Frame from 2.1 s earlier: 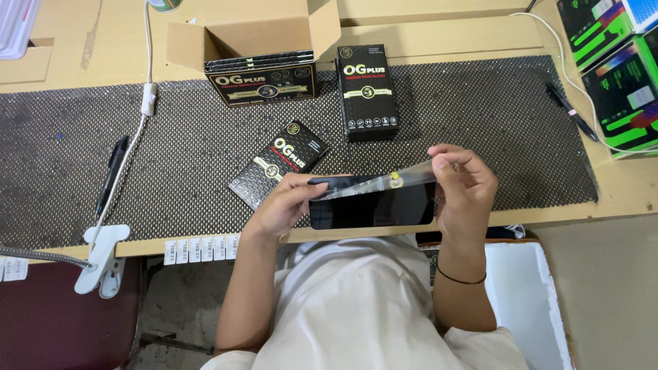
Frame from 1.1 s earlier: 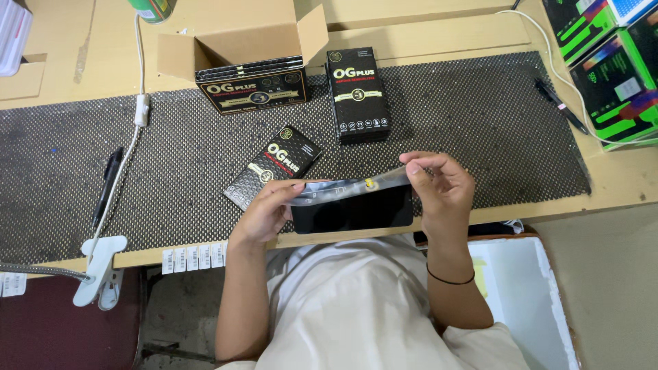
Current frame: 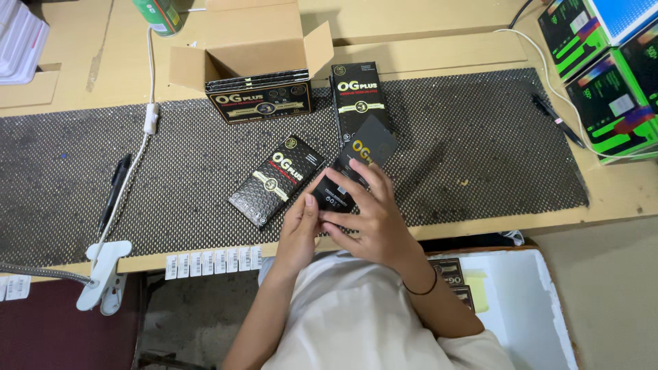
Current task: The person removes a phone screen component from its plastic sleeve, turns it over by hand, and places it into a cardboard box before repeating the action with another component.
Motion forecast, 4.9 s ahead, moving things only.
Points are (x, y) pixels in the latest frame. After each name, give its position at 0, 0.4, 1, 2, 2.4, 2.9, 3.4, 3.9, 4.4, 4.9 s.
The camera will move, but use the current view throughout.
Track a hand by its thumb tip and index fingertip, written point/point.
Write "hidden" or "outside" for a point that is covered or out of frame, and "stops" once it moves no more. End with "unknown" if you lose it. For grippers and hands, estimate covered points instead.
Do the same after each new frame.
phone screen with orange flex cable: (353, 166) (355, 176) (346, 155) (325, 151) (356, 164) (361, 172) (382, 219) (353, 214) (238, 188) (242, 188)
clear printed protective film: (353, 166) (355, 176) (346, 155) (325, 151) (356, 164) (361, 172) (382, 219) hidden hidden hidden
left hand: (308, 195)/(325, 173) (314, 202)/(327, 182) (305, 201)/(315, 173) (295, 202)/(300, 178) (315, 207)/(322, 186) (315, 209)/(326, 190) (328, 211)/(340, 211) (345, 244)/(341, 203) (269, 230)/(230, 184) (272, 227)/(235, 184)
right hand: (324, 224)/(321, 219) (376, 170)/(371, 168) (347, 200)/(346, 171) (352, 182)/(343, 175) (373, 168)/(371, 171) (389, 163)/(383, 179) (411, 205)/(407, 178) (371, 190)/(375, 187) (269, 266)/(260, 257) (293, 237)/(306, 239)

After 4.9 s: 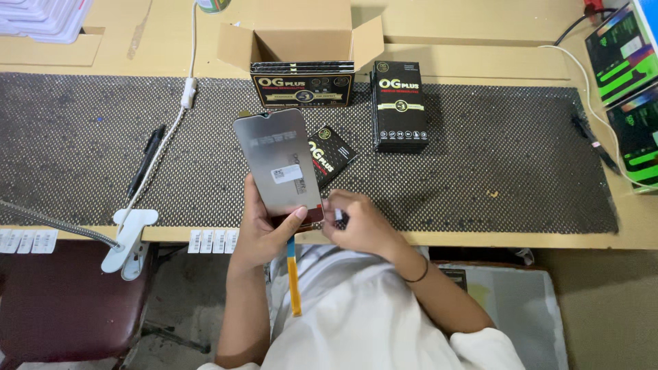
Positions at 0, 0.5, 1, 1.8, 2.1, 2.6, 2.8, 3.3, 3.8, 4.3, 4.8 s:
phone screen with orange flex cable: (279, 168) (360, 184) (370, 183) (441, 151) (450, 144) hidden hidden hidden hidden hidden hidden
black OG Plus sleeve: (325, 159) (325, 159) (325, 159) (339, 161) (376, 182) (376, 168) (375, 165) (320, 40) (314, 58) hidden hidden
black OG Plus sleeve: (400, 102) (400, 102) (400, 102) (400, 102) (400, 102) (400, 102) (400, 102) (400, 102) (400, 102) (381, 110) (376, 190)
white barcode sticker: (338, 215) (377, 187) (372, 172) (466, 139) (478, 142) hidden hidden hidden hidden hidden hidden
left hand: (303, 210)/(272, 163) (365, 229)/(362, 181) (376, 228)/(368, 183) (355, 183)/(315, 131) (381, 209)/(363, 155) (381, 192)/(362, 133) (349, 160)/(360, 139) (290, 41)/(306, 23) (333, 52)/(326, 51) (363, 125)/(355, 115) (407, 241)/(391, 153)
right hand: (319, 223)/(333, 227) (377, 183)/(383, 169) (382, 167)/(399, 151) (473, 151)/(505, 132) (485, 154)/(524, 145) (388, 178)/(396, 153) (396, 178)/(409, 147) (415, 166)/(426, 147) (416, 167)/(427, 148) (425, 164)/(442, 144) (423, 168)/(434, 172)

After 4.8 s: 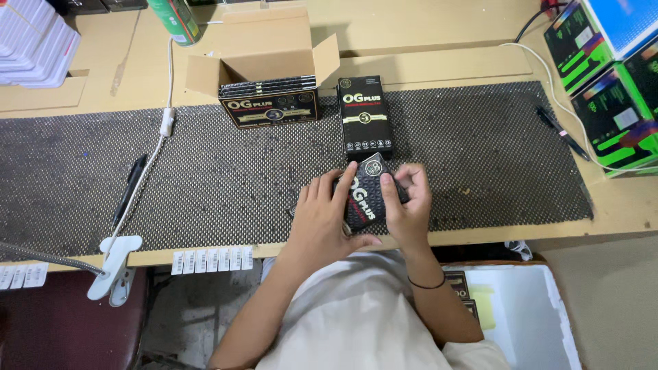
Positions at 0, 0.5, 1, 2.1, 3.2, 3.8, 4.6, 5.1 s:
phone screen with orange flex cable: hidden hidden (395, 196) (395, 176) (388, 171) (395, 167) (416, 149) (414, 150)
black OG Plus sleeve: (347, 199) (339, 202) (282, 182) stops
left hand: (379, 246)/(353, 163) (352, 228)/(356, 175) (347, 211)/(353, 180) (377, 240)/(375, 243) (366, 239)/(373, 238) (363, 235)/(376, 234) (365, 275)/(364, 269) (366, 282)/(364, 273)
right hand: (388, 174)/(399, 177) (384, 187)/(387, 205) (453, 170)/(433, 197) (386, 187)/(398, 170) (379, 197)/(398, 151) (384, 191)/(405, 150) (399, 166)/(422, 131) (397, 168)/(425, 130)

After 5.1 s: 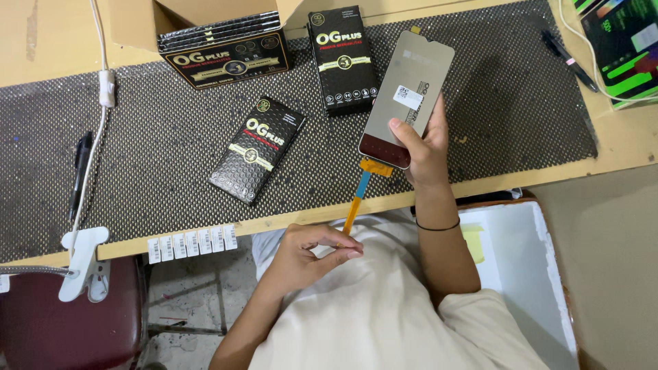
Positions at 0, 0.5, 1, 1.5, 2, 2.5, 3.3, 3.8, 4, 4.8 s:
phone screen with orange flex cable: (407, 100) (360, 135) (321, 185) (337, 156) (335, 145) (319, 126) (343, 152) (320, 178) (314, 185) (317, 167)
clear printed protective film: hidden hidden hidden hidden (335, 145) (323, 190) (381, 201) (349, 233) (341, 242) (323, 178)
left hand: (362, 256)/(359, 247) (359, 212)/(366, 214) (335, 222)/(334, 212) (323, 203)/(333, 181) (313, 186)/(308, 166) (322, 187)/(298, 156) (322, 228)/(297, 175) (293, 242)/(272, 182) (287, 243)/(267, 179) (294, 218)/(276, 165)
right hand: (388, 124)/(419, 72) (352, 160)/(363, 111) (339, 178)/(323, 207) (353, 174)/(324, 169) (399, 121)/(403, 111) (354, 226)/(360, 222) (445, 148)/(445, 146) (420, 194)/(420, 187) (409, 203)/(409, 197) (391, 166)/(399, 165)

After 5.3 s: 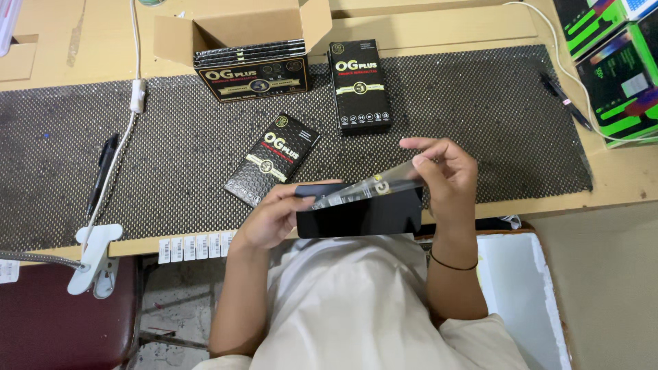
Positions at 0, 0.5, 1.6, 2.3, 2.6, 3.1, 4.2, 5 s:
phone screen with orange flex cable: (359, 211) (361, 211) (342, 164) (349, 152) (354, 159) (359, 168) (223, 183) (296, 180)
clear printed protective film: (362, 189) (364, 188) (342, 164) (349, 152) (354, 159) (359, 168) hidden hidden
left hand: (311, 203)/(330, 185) (306, 185)/(327, 184) (290, 178)/(307, 165) (302, 179)/(317, 158) (309, 186)/(323, 166) (300, 182)/(319, 168) (250, 249)/(217, 194) (292, 215)/(290, 181)
right hand: (416, 159)/(422, 164) (428, 163)/(435, 172) (423, 135)/(426, 135) (343, 176)/(338, 175) (386, 143)/(381, 141) (419, 155)/(405, 134) (256, 211)/(239, 228) (349, 187)/(359, 168)

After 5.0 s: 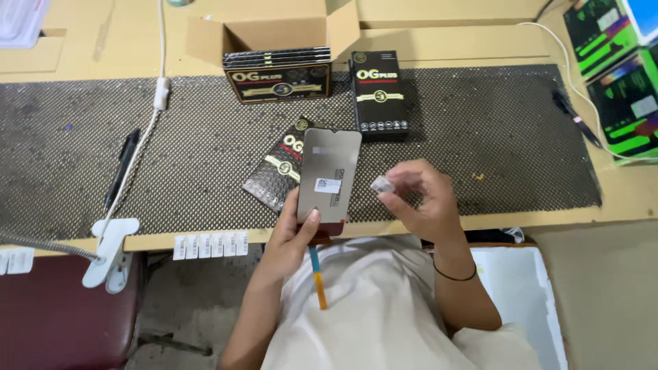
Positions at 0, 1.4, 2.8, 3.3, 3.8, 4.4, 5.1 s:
phone screen with orange flex cable: (328, 182) (427, 153) hidden hidden hidden hidden hidden
black OG Plus sleeve: (283, 166) (304, 159) (297, 33) (288, 27) hidden hidden hidden
black OG Plus sleeve: (378, 91) (378, 91) (378, 91) (378, 91) (378, 91) (376, 167) (347, 189)
white barcode sticker: (381, 186) (445, 144) hidden hidden hidden hidden hidden
left hand: (322, 216)/(322, 182) (339, 171)/(290, 129) (285, 49)/(299, 23) (276, 28)/(293, 5) (379, 77)/(356, 77) (339, 171)/(343, 163) (361, 215)/(377, 163)
right hand: (378, 193)/(389, 175) (455, 149)/(488, 119) (413, 156)/(423, 133) (412, 155)/(417, 139) (414, 155)/(420, 139) (416, 152)/(433, 127) (394, 184)/(382, 187)

